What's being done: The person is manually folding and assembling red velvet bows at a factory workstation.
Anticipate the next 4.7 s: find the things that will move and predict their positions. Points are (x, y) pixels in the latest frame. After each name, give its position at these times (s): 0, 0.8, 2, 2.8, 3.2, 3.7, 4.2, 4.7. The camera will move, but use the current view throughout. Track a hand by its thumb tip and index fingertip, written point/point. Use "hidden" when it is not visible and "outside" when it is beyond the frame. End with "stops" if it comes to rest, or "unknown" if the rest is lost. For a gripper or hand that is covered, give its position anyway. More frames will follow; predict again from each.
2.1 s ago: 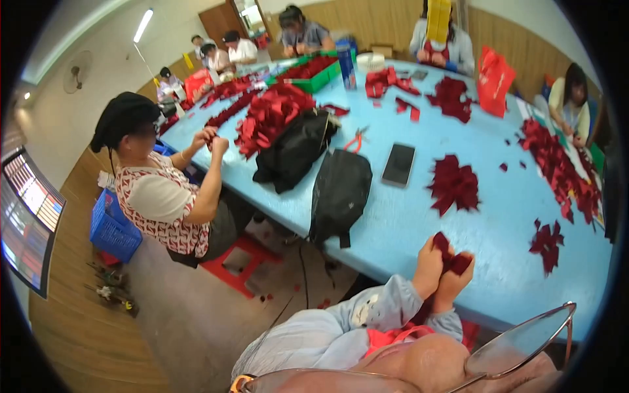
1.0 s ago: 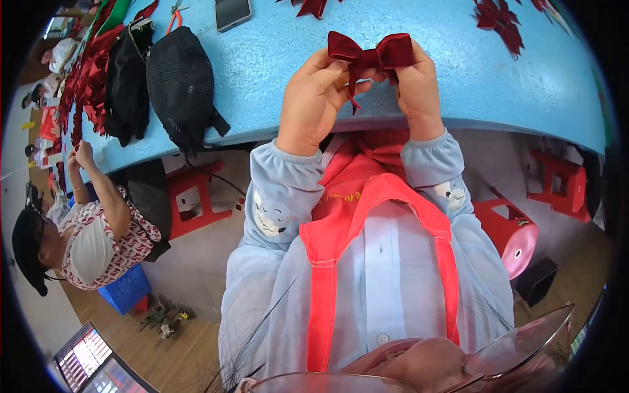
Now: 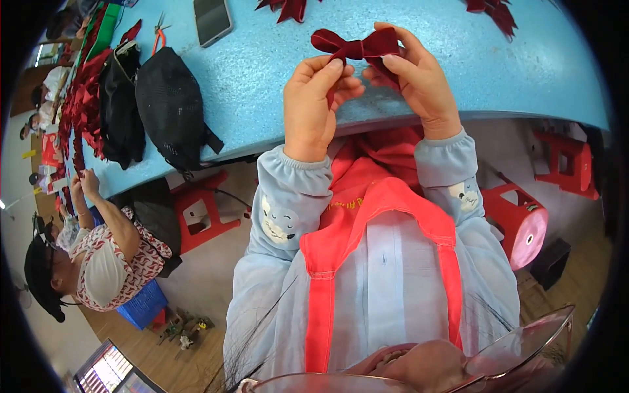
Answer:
dark red velvet bow: (355, 49) (383, 56) (381, 65) (384, 69) (377, 66) (375, 65) (390, 70) (399, 84)
left hand: (339, 61)/(339, 58) (370, 77)/(370, 60) (364, 59)/(374, 63) (361, 66)/(359, 49) (356, 58)/(357, 54) (351, 63)/(355, 61) (385, 78)/(384, 57) (406, 86)/(397, 78)
right hand: (391, 47)/(378, 27) (403, 50)/(394, 33) (406, 51)/(397, 42) (403, 47)/(392, 48) (391, 46)/(384, 49) (392, 55)/(383, 47) (412, 48)/(400, 38) (416, 61)/(406, 60)

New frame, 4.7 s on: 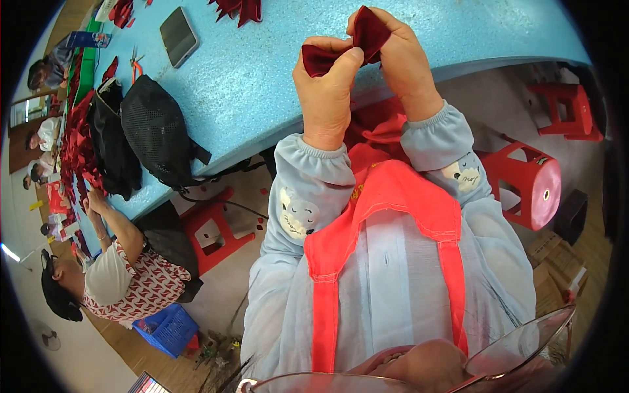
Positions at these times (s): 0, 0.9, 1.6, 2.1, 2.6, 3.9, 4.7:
dark red velvet bow: (352, 51) (350, 46) (339, 43) (366, 39) (366, 45) (348, 47) (354, 40)
left hand: (358, 51)/(349, 47) (352, 49)/(345, 47) (330, 39)/(326, 33) (357, 55)/(345, 35) (357, 61)/(354, 47) (326, 39)/(315, 23) (351, 49)/(352, 39)
right hand: (362, 25)/(352, 27) (361, 23)/(354, 28) (381, 37)/(371, 24) (389, 25)/(383, 13) (390, 49)/(368, 16) (362, 44)/(346, 19) (367, 29)/outside

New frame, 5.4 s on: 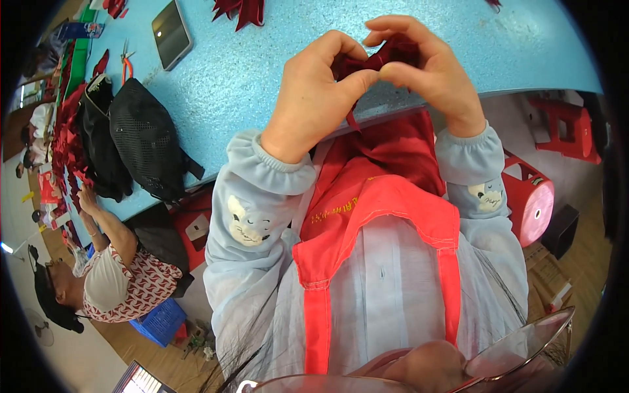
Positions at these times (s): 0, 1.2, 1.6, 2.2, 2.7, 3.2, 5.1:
dark red velvet bow: (375, 61) (377, 73) (374, 91) (362, 76) (366, 78) (371, 68) (354, 28)
left hand: (372, 81)/(367, 59) (340, 68)/(329, 48) (326, 82)/(326, 63) (346, 95)/(352, 67) (347, 78)/(343, 42) (343, 69)/(339, 39) (315, 19)/(313, 15)
right hand: (388, 63)/(373, 27) (398, 68)/(384, 19) (400, 91)/(391, 40) (387, 77)/(378, 29) (370, 64)/(350, 42) (393, 68)/(382, 53) (395, 27)/(381, 9)

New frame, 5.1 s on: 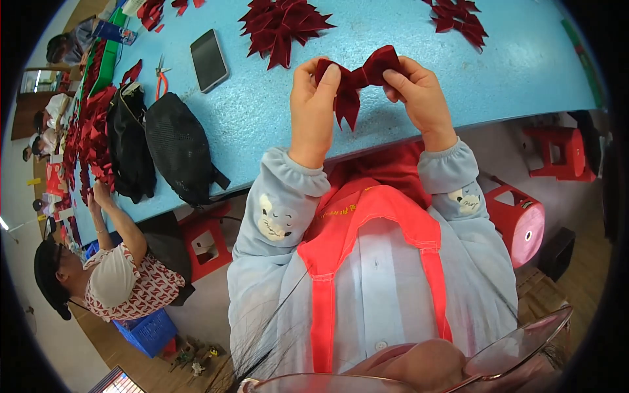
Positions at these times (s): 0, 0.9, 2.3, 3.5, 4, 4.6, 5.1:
dark red velvet bow: (359, 78) (366, 63) (369, 69) (353, 66) stops
left hand: (331, 70)/(330, 65) (337, 47)/(337, 47) (359, 78)/(365, 79) (330, 64)/(330, 47) (324, 67)/(327, 49) (335, 67)/(337, 58) (340, 63)/(343, 58)
right hand: (388, 77)/(380, 62) (382, 60)/(377, 54) (371, 50)/(367, 45) (362, 74)/(359, 59) (358, 79)/(355, 65) (359, 72)/(357, 56) (363, 70)/(359, 59)

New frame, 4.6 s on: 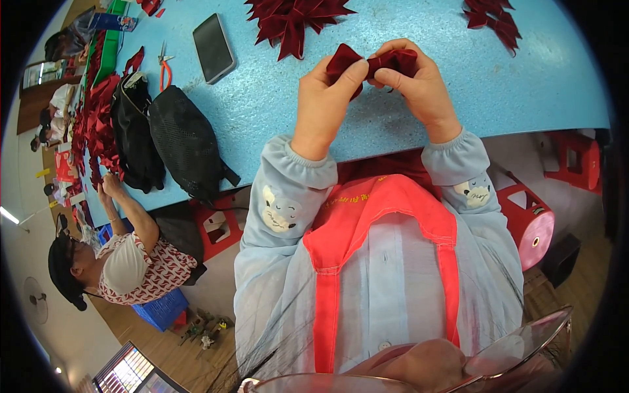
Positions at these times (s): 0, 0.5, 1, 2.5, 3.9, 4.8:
dark red velvet bow: (371, 67) (374, 66) (371, 66) (384, 98) (377, 78) (376, 92)
left hand: (353, 65)/(356, 54) (360, 62)/(363, 54) (344, 70)/(342, 61) (370, 98)/(366, 59) (342, 73)/(346, 79) (349, 80)/(348, 76)
right hand: (382, 72)/(379, 53) (385, 69)/(381, 56) (387, 73)/(384, 59) (386, 78)/(378, 72) (390, 76)/(386, 52) (407, 80)/(400, 54)

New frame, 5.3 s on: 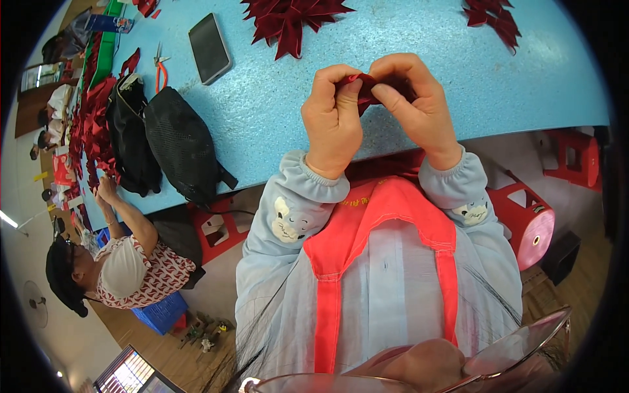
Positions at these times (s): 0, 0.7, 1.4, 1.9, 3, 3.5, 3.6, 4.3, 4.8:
dark red velvet bow: (371, 90) (366, 105) (379, 115) (368, 111) (357, 115) (355, 102) (350, 99) (353, 93) (349, 91)
left hand: (357, 81)/(354, 76) (360, 102)/(354, 100) (364, 112)/(364, 111) (351, 107)/(343, 108) (354, 113)/(357, 101) (355, 109)/(348, 83) (352, 105)/(344, 76) (347, 90)/(339, 61) (345, 90)/(340, 59)
right hand: (379, 90)/(378, 74) (379, 106)/(380, 100) (387, 127)/(388, 115) (382, 120)/(385, 109) (377, 107)/(371, 97) (373, 98)/(368, 90) (371, 94)/(366, 86) (360, 76)/(358, 72) (363, 75)/(362, 71)

